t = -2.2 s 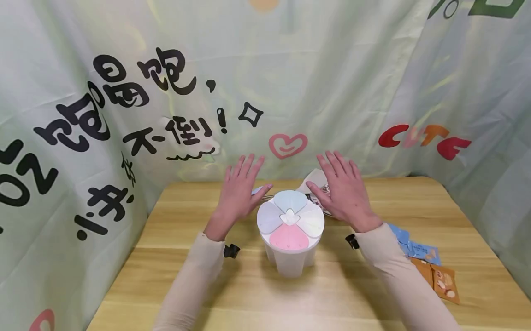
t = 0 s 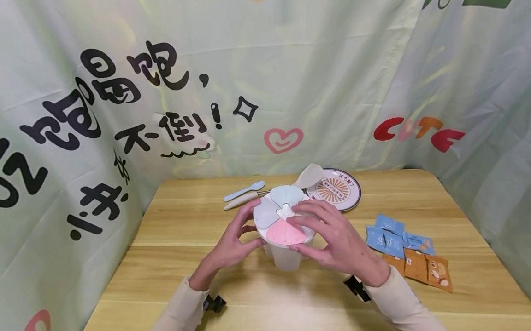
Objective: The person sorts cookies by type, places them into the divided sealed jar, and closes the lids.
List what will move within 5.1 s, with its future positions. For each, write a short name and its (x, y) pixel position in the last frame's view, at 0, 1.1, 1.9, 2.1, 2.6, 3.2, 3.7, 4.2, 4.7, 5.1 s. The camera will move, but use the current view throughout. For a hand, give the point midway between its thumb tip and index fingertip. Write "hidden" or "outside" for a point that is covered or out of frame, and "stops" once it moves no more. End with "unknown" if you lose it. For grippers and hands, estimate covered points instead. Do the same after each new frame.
pink petal-shaped jar lid: (286, 234) (287, 220) (286, 206) stops
right hand: (293, 237) (296, 221) (301, 206) (306, 206) (345, 197) (370, 210) (383, 213) (386, 217) stops

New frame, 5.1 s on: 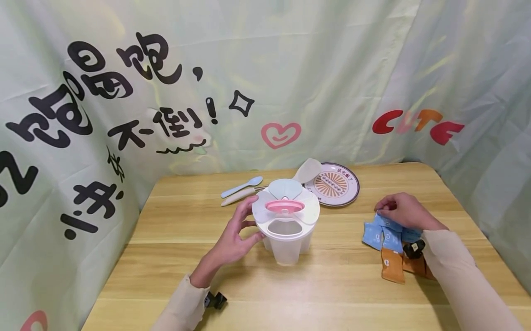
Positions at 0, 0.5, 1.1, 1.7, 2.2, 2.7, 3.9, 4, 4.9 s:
blue cookie packet: (387, 222) (382, 221) (380, 223) (377, 222) (367, 209) (346, 211) (304, 222) (298, 220) hidden
right hand: (385, 213) (383, 210) (384, 218) (379, 215) (365, 201) (354, 197) (318, 217) (312, 217) (297, 224)

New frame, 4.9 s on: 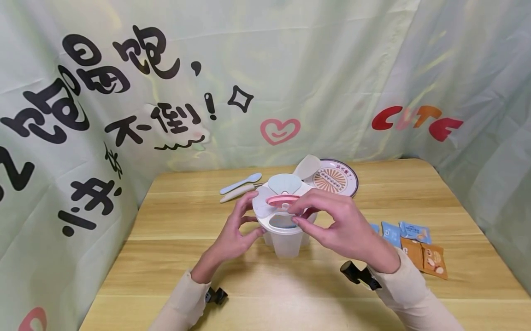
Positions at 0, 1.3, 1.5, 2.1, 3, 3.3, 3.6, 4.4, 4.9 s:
blue cookie packet: (374, 229) (374, 229) (374, 229) (374, 229) (370, 235) (368, 234) (366, 232) (353, 212) (342, 205)
right hand: (297, 220) (347, 209) (355, 209) (367, 216) (373, 233) (373, 233) (370, 230) (358, 208) (345, 200)

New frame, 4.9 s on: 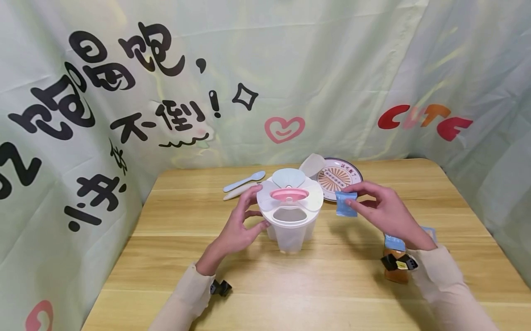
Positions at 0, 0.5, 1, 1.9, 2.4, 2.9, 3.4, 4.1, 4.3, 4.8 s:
blue cookie packet: (347, 204) (340, 202) (331, 200) (298, 206) (288, 212) hidden hidden hidden hidden hidden
right hand: (349, 199) (344, 197) (337, 201) (303, 210) (295, 215) (300, 217) (317, 215) (354, 215) (362, 216) (381, 214)

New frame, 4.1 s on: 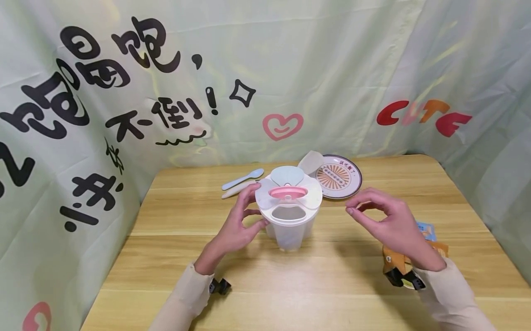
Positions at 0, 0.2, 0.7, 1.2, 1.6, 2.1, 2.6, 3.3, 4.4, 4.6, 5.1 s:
blue cookie packet: (393, 236) (393, 236) (393, 236) (393, 236) (391, 231) (388, 229) (382, 225) (367, 215) (331, 189) (321, 194) (308, 200)
right hand: (353, 212) (362, 213) (380, 211) (390, 220) (394, 226) (393, 224) (386, 219) (371, 209) (349, 195) (341, 199) (320, 209)

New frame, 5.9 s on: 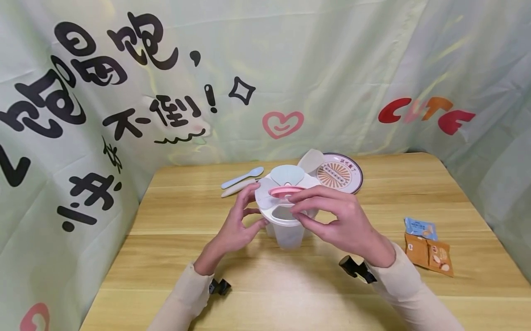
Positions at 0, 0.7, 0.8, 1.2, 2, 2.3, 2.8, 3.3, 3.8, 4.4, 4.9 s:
blue cookie packet: (421, 229) (421, 229) (421, 229) (421, 229) (421, 229) (421, 229) (421, 229) (420, 229) (418, 225) (412, 221) (396, 216)
right hand: (299, 218) (320, 216) (326, 213) (353, 207) (395, 195) (403, 201) (409, 215) (419, 225) (420, 222) (415, 215) (400, 205)

